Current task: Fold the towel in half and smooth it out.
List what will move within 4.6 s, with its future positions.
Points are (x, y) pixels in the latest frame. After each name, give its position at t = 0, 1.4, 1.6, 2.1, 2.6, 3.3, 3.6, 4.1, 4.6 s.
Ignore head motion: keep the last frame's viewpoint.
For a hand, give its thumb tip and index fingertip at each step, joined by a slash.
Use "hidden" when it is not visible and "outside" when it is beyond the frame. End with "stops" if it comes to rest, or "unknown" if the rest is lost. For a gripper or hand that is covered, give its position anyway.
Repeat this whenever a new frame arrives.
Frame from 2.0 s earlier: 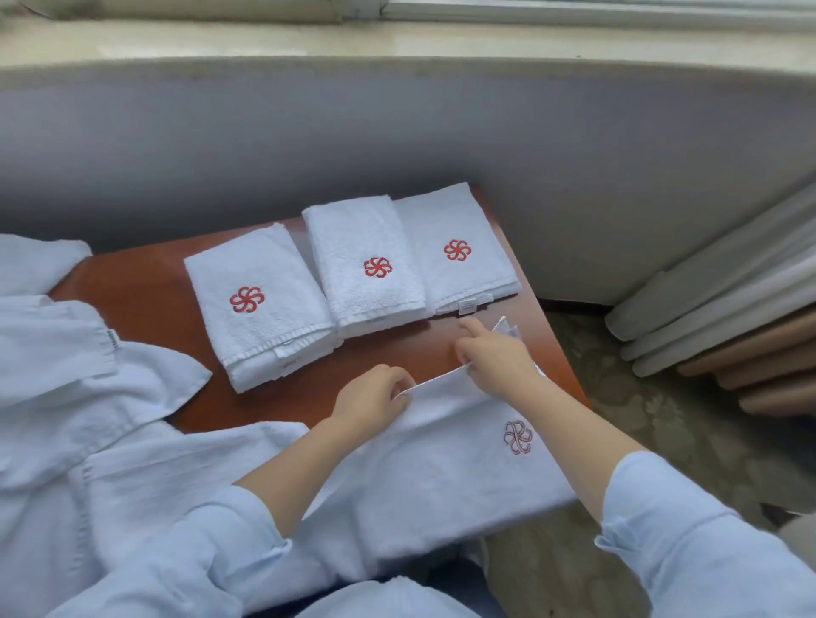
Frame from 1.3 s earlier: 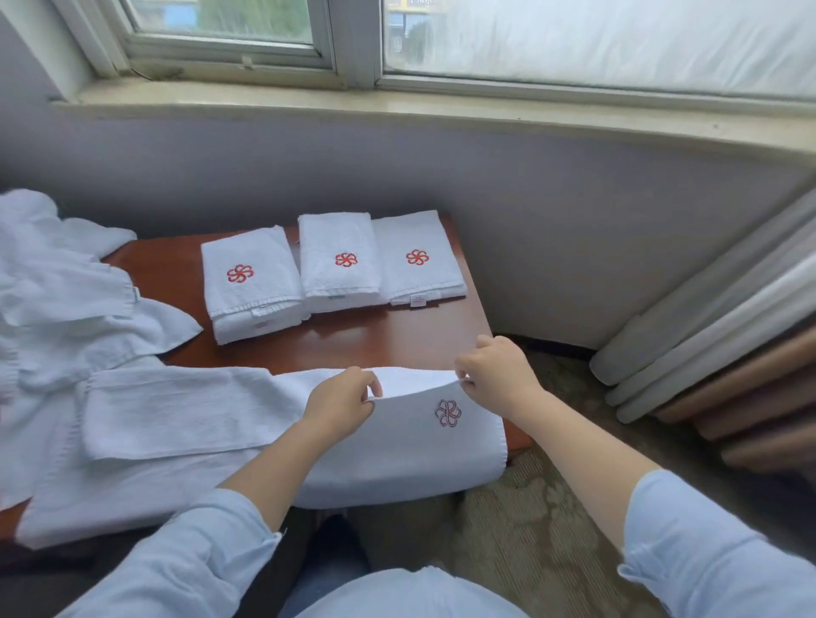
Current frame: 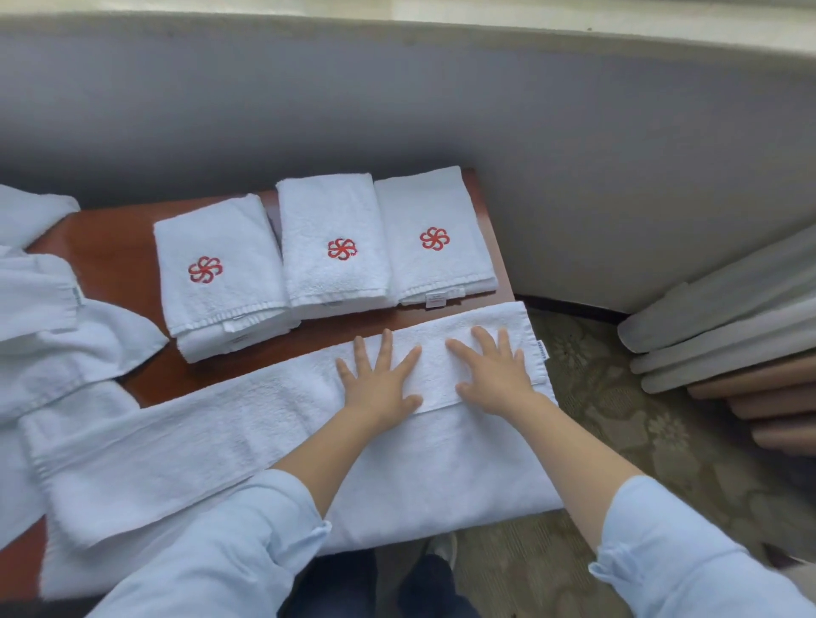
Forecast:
white towel with red flower logo: (312, 452) (281, 454) (266, 464) (271, 462) (290, 464) (297, 475) (300, 486) (292, 499) (285, 492)
left hand: (418, 394)/(417, 345) (54, 468)/(38, 435) (34, 447)/(38, 428) (48, 453)/(55, 434) (67, 508)/(92, 458) (75, 587)/(47, 595) (76, 592)/(34, 590) (20, 597)/(2, 583) (62, 578)/(52, 560)
right hand: (462, 381)/(451, 336) (137, 464)/(127, 424) (129, 453)/(114, 415) (144, 461)/(137, 414) (171, 504)/(167, 465) (191, 597)/(183, 544) (192, 611)/(181, 549) (162, 615)/(159, 579) (143, 526)/(147, 510)

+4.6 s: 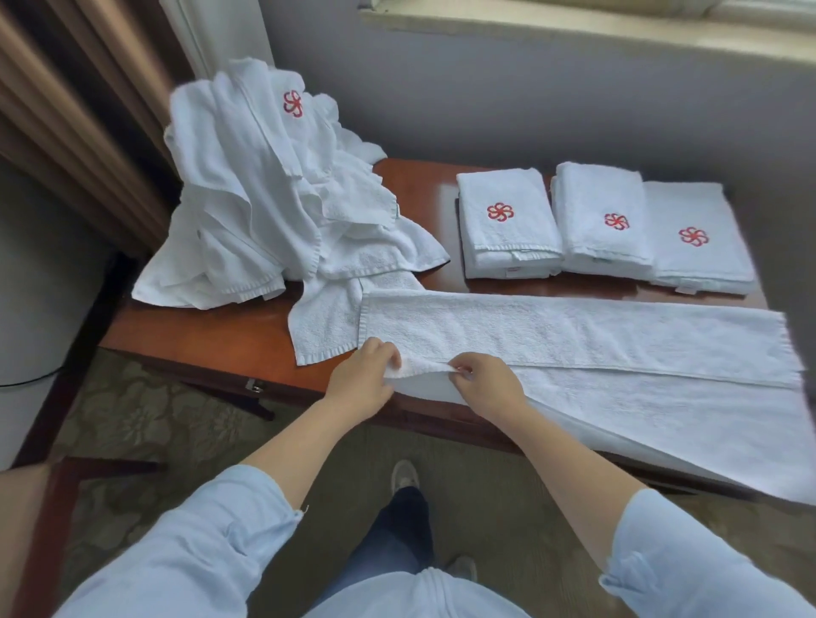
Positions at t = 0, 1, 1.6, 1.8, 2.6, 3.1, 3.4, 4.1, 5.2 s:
white towel with red flower logo: (580, 376) (557, 336) (575, 344) (570, 338) (586, 344) (564, 332) (563, 336) (586, 336) (555, 331)
left hand: (392, 383)/(395, 366) (399, 306)/(413, 297) (582, 339)/(582, 333) (631, 355)/(628, 348) (648, 340)/(641, 344) (626, 311)/(620, 300) (630, 310)/(624, 292) (513, 325)/(499, 306) (395, 295)/(385, 293)
right hand: (453, 369)/(448, 362) (466, 321)/(459, 310) (625, 365)/(620, 349) (686, 386)/(681, 365) (793, 367)/(765, 362) (757, 322)/(730, 304) (706, 337)/(689, 324) (580, 322)/(564, 307) (476, 303)/(467, 292)

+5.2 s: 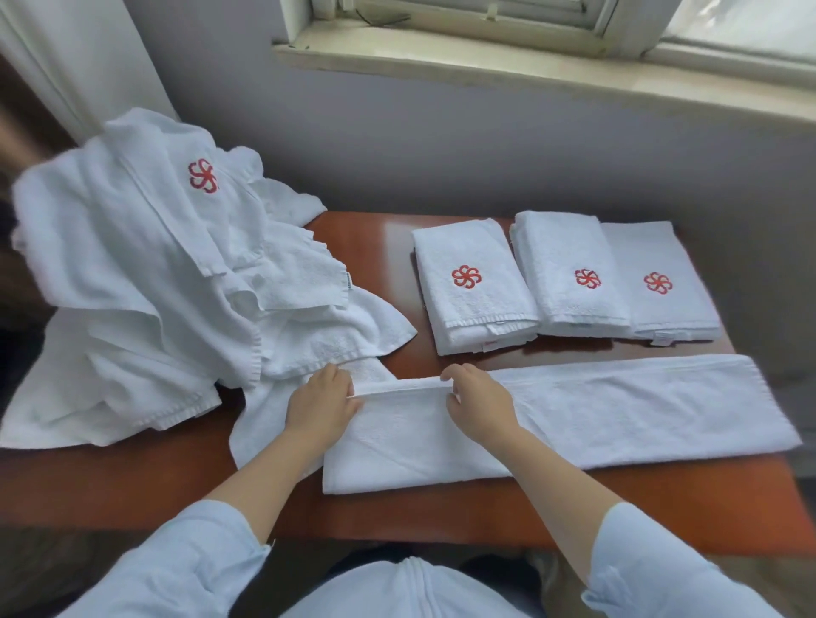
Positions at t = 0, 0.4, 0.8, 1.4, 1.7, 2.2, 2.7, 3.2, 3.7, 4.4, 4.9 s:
white towel with red flower logo: (548, 420) (549, 422) (594, 424) (641, 415) (640, 414) (636, 411) (617, 416) (557, 431) (534, 429) (558, 435) (578, 429)
left hand: (360, 393)/(348, 391) (359, 394)/(342, 394) (430, 365)/(439, 364) (580, 351)/(583, 347) (541, 382)/(543, 372) (578, 439)/(551, 378) (569, 459)/(533, 376) (507, 452)/(495, 382) (606, 434)/(610, 400) (654, 428)/(658, 408) (707, 389)/(700, 398)
right hand: (456, 393)/(444, 378) (424, 473)/(408, 413) (431, 412)/(419, 394) (613, 417)/(601, 399) (616, 414)/(602, 399) (584, 425)/(570, 377) (574, 456)/(566, 379) (533, 455)/(539, 390) (655, 446)/(664, 405) (688, 418)/(689, 393) (699, 382)/(700, 399)

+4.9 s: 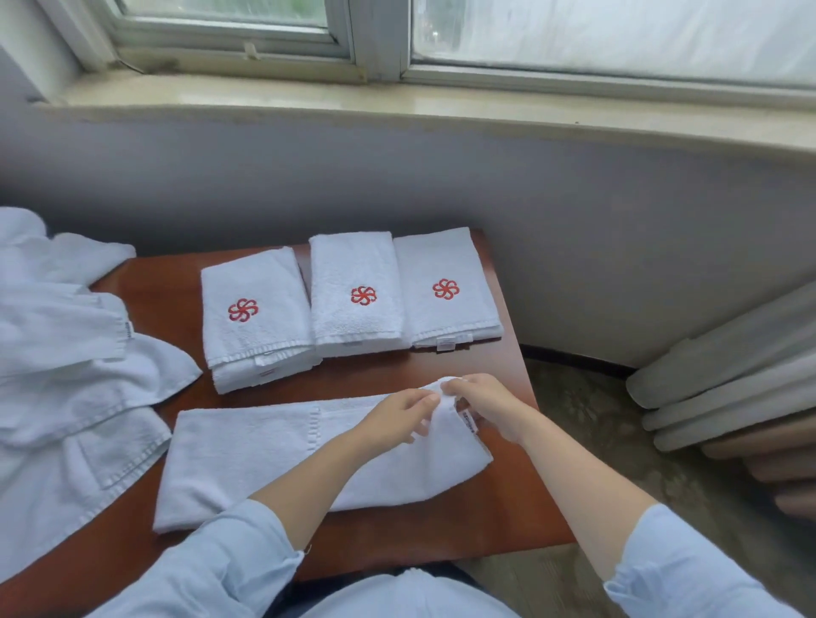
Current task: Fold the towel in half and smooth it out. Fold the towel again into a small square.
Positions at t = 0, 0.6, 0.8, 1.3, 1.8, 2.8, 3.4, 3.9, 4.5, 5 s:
white towel with red flower logo: (325, 452) (279, 458) (253, 459) (250, 462) (253, 463) (280, 507) (279, 516) (274, 444) (246, 305) (259, 313)
left hand: (437, 393)/(443, 402) (267, 408)/(279, 399) (202, 419)/(214, 411) (160, 444)/(169, 417) (166, 504)/(225, 421) (233, 492)/(261, 466) (225, 514)/(270, 461) (198, 441)/(237, 387) (174, 323)/(171, 255) (213, 325)/(203, 277)
right hand: (443, 386)/(448, 402) (324, 371)/(310, 379) (288, 398)/(281, 399) (214, 465)/(246, 430) (191, 517)/(244, 427) (302, 524)/(339, 506) (272, 569)/(326, 497) (272, 486)/(317, 422) (265, 308)/(261, 248) (283, 299)/(273, 260)

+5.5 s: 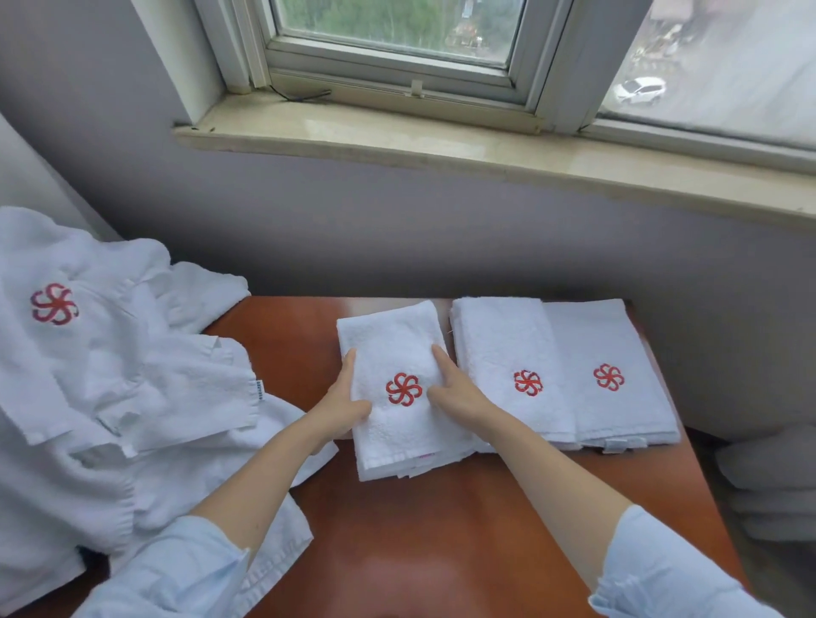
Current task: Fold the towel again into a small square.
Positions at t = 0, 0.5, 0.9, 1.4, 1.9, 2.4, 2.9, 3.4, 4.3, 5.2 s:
white towel with red flower logo: (403, 386) (403, 357) (403, 357) (402, 345) stops
white towel with red flower logo: (38, 350) (38, 350) (38, 350) (38, 350) (38, 350) (38, 350) (73, 339) outside (511, 590) outside
stack of folded white towels: (421, 465) (406, 431) (407, 432) (399, 423) stops
left hand: (369, 405)/(350, 349) (371, 369)/(362, 315) (375, 392)/(363, 342) (352, 458)/(354, 411) (84, 480)/(64, 412) outside outside outside (385, 507)/(449, 521) (549, 580)/(534, 581)
right hand: (433, 388)/(434, 344) (432, 364)/(440, 322) (436, 398)/(440, 341) (417, 448)/(408, 397) (206, 436)/(173, 367) (32, 335)/(21, 268) (43, 281)/(59, 245) outside (728, 544)/(663, 551) outside

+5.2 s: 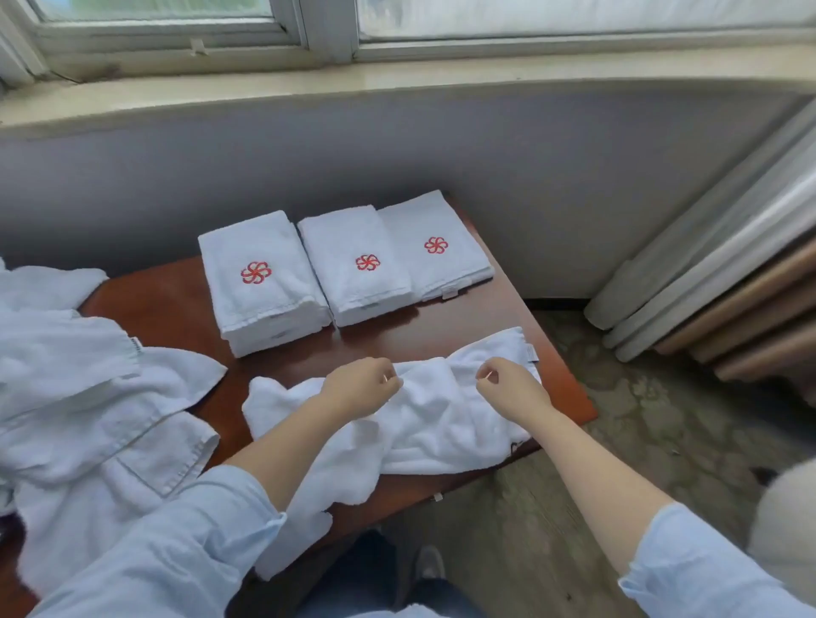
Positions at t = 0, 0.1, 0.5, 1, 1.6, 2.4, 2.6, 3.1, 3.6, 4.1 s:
white towel with red flower logo: (389, 427) (393, 422) (395, 429) (410, 374) (408, 387) (434, 398) (428, 412) (428, 430) (389, 421) (378, 411)
left hand: (397, 375)/(391, 384) (402, 364)/(402, 367) (403, 372)/(408, 368) (403, 323)/(409, 308) (410, 363)/(431, 361) (483, 431)/(485, 420) (461, 445)/(461, 428) (298, 475)/(294, 453) (262, 441)/(260, 426) (261, 400)/(273, 363)
right hand: (487, 381)/(481, 385) (484, 376)/(474, 363) (476, 376)/(469, 338) (483, 299)/(474, 282) (459, 339)/(442, 339) (540, 446)/(545, 437) (527, 454)/(533, 450) (364, 427)/(346, 418) (253, 393)/(262, 366) (272, 355)/(252, 356)

